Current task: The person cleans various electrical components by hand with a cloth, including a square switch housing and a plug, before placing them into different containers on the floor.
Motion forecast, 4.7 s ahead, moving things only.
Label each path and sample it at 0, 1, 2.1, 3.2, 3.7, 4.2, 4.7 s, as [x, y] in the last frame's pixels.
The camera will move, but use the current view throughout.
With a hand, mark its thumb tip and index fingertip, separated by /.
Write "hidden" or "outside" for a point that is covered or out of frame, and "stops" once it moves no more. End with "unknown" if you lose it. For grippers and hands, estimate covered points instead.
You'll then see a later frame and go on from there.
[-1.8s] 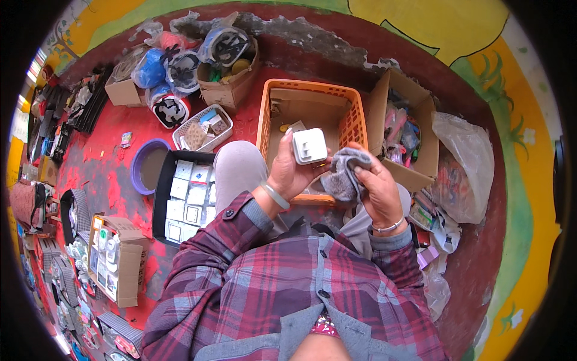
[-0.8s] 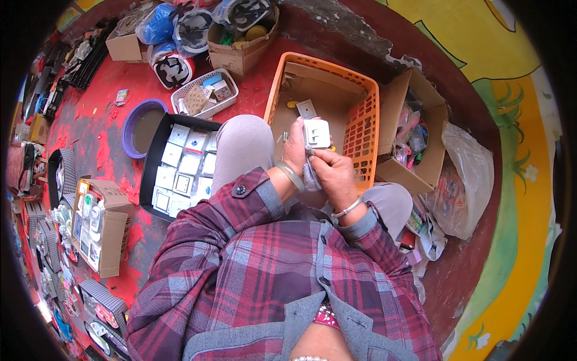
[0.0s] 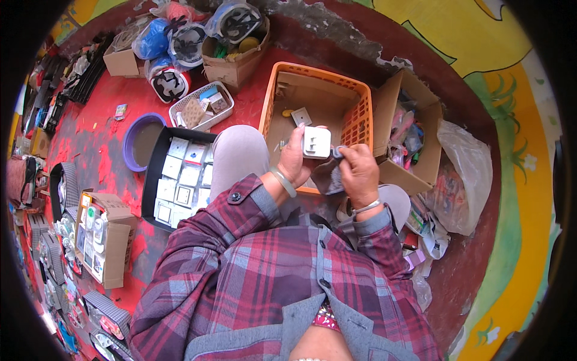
white and yellow square plug-in night light: [316, 143] [329, 159] [326, 159] [323, 155] [313, 141] [316, 141] [332, 129]
gray cleaning cloth: [329, 175] [340, 184] [334, 190] [324, 189] [335, 193] [393, 161] [381, 153]
left hand: [301, 124]/[325, 128] [320, 135]/[345, 145] [317, 136]/[336, 150] [309, 137]/[336, 147] [292, 126]/[321, 132] [301, 122]/[330, 128] [309, 97]/[345, 111]
right hand: [344, 158]/[341, 148] [346, 159]/[348, 154] [342, 168]/[342, 162] [326, 170]/[325, 158] [353, 164]/[349, 159] [422, 163]/[408, 142] [385, 149]/[376, 143]

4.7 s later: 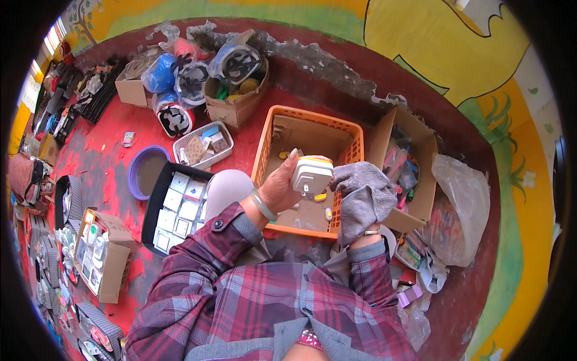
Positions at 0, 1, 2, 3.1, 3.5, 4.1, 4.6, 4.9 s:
white and yellow square plug-in night light: [312, 175] [348, 140] hidden [340, 129] [340, 145] [333, 159] [330, 141] [338, 145]
gray cleaning cloth: [362, 196] [343, 148] [340, 158] [350, 153] [353, 155] [347, 166] [337, 159] [346, 158]
left hand: [290, 146]/[326, 157] [345, 131]/[348, 140] [337, 135]/[343, 150] [333, 128]/[338, 121] [336, 144]/[341, 135] [333, 155]/[337, 152] [324, 126]/[330, 136] [335, 130]/[334, 141]
right hand: [366, 192]/[358, 186] [359, 139]/[339, 131] [341, 145]/[335, 143] [360, 136]/[352, 134] [356, 140]/[349, 142] [348, 148]/[341, 153] [343, 142]/[339, 145] [349, 141]/[346, 144]

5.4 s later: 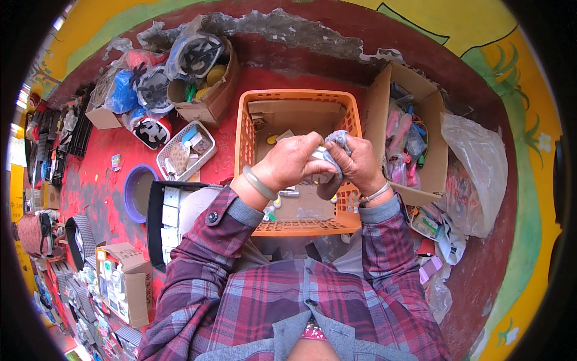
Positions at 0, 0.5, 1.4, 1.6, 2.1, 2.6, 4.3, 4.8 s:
white and yellow square plug-in night light: [322, 156] [316, 158] [314, 153] [313, 148] [313, 137] [310, 145] [324, 137] [312, 130]
gray cleaning cloth: [334, 163] [330, 165] [329, 155] [323, 155] [360, 141] [326, 133] [342, 122] [344, 136]
left hand: [332, 170]/[320, 146] [322, 134]/[316, 146] [318, 159]/[324, 141] [315, 162]/[320, 149] [305, 132]/[310, 123] [301, 124]/[322, 126] [314, 128]/[326, 127] [300, 128]/[311, 120]
right hand: [327, 144]/[329, 146] [332, 135]/[325, 138] [324, 140]/[322, 141] [315, 141]/[320, 143] [382, 113]/[374, 113] [324, 136]/[318, 123] [340, 124]/[335, 113] [372, 113]/[353, 106]

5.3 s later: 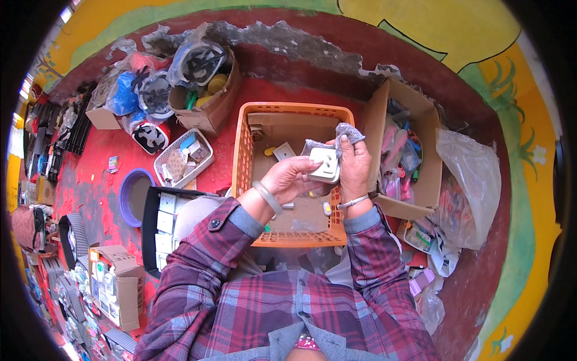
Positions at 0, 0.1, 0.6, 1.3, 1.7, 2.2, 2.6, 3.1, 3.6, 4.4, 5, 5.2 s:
white and yellow square plug-in night light: [325, 165] [325, 170] [305, 144] [316, 150] [315, 143] [326, 142] [316, 141] [317, 162] [334, 177] [327, 163] [320, 151] [313, 147]
gray cleaning cloth: [343, 139] [343, 139] [320, 141] [350, 144] [329, 147] [339, 158] [335, 151] [328, 149] [341, 153] [321, 154] [345, 157] [342, 144]
left hand: [317, 162]/[326, 158] [319, 166]/[330, 161] [305, 153]/[313, 143] [305, 142]/[318, 137] [308, 144]/[322, 138] [320, 153]/[317, 121] [327, 164]/[302, 120] [321, 176]/[321, 141] [327, 193]/[338, 157] [311, 154]/[328, 153] [298, 142]/[322, 141] [300, 141]/[316, 142]
right hand: [342, 136]/[338, 128] [347, 135]/[340, 130] [317, 146]/[323, 125] [368, 132]/[354, 125] [333, 143]/[333, 124] [358, 138]/[337, 126] [345, 140]/[329, 126] [333, 142]/[323, 131] [343, 141]/[326, 139] [326, 150]/[321, 131] [359, 132]/[346, 129] [357, 135]/[342, 121]

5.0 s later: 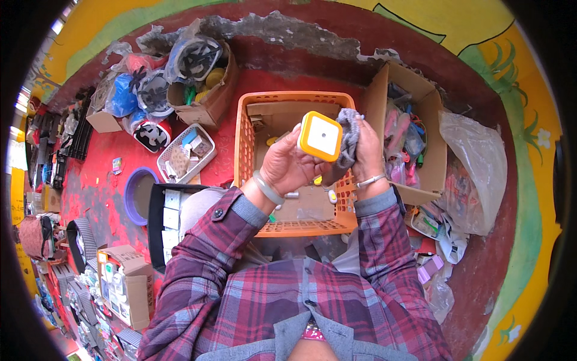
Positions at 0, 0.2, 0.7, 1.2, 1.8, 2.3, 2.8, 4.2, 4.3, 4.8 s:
white and yellow square plug-in night light: [320, 136] [313, 133] [321, 136] [200, 160] [148, 302] [133, 299] [163, 281] [193, 355] [191, 350] [176, 325]
gray cleaning cloth: [346, 142] [342, 128] [340, 134] [344, 188] [361, 174] [364, 179] [358, 175] hidden hidden [347, 174]
dark gray plastic crate: hidden hidden hidden outside outside outside outside outside outside [216, 357]
left hand: [296, 128]/[321, 126] [300, 127]/[316, 127] [318, 139]/[331, 134] [186, 173]/[198, 149] [143, 303]/[146, 301] [131, 297]/[133, 297] [160, 279]/[167, 278] [184, 352]/[195, 351] [186, 348]/[197, 348] [173, 323]/[180, 324]
right hand: [359, 116]/[346, 114] [357, 118]/[341, 105] [341, 132]/[333, 126] [374, 146]/[367, 146] [375, 145]/[368, 148] [362, 157]/[356, 160] [371, 152]/[366, 154] [289, 116]/[285, 123] [290, 116]/[286, 124] [317, 138]/[311, 143]

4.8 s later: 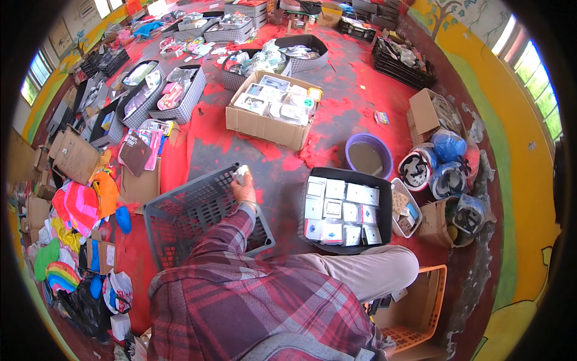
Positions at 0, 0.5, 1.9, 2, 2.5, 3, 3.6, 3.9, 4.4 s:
white and yellow square plug-in night light: [241, 173] [296, 165] [261, 168] [263, 157] [291, 149] [296, 143] [270, 119] [262, 86] hidden
gray cleaning cloth: [382, 342] [379, 349] [377, 346] [376, 346] [373, 348] [373, 346] [372, 354] hidden hidden
dark gray plastic crate: [203, 219] [241, 197] stops
left hand: [246, 172]/[239, 177] [297, 164]/[292, 166] [268, 169]/[262, 173] [269, 159]/[264, 162] [294, 153]/[288, 150] [300, 148]/[295, 145] [275, 122]/[264, 120] [269, 90]/[254, 94] [285, 118]/[278, 116]
right hand: [410, 319]/[407, 316] [394, 341]/[392, 337] [395, 347]/[389, 339] [394, 346]/[389, 339] [390, 347]/[386, 341] [391, 348]/[386, 342] [384, 345]/[380, 342] [389, 336]/[384, 333] [391, 332]/[386, 329]

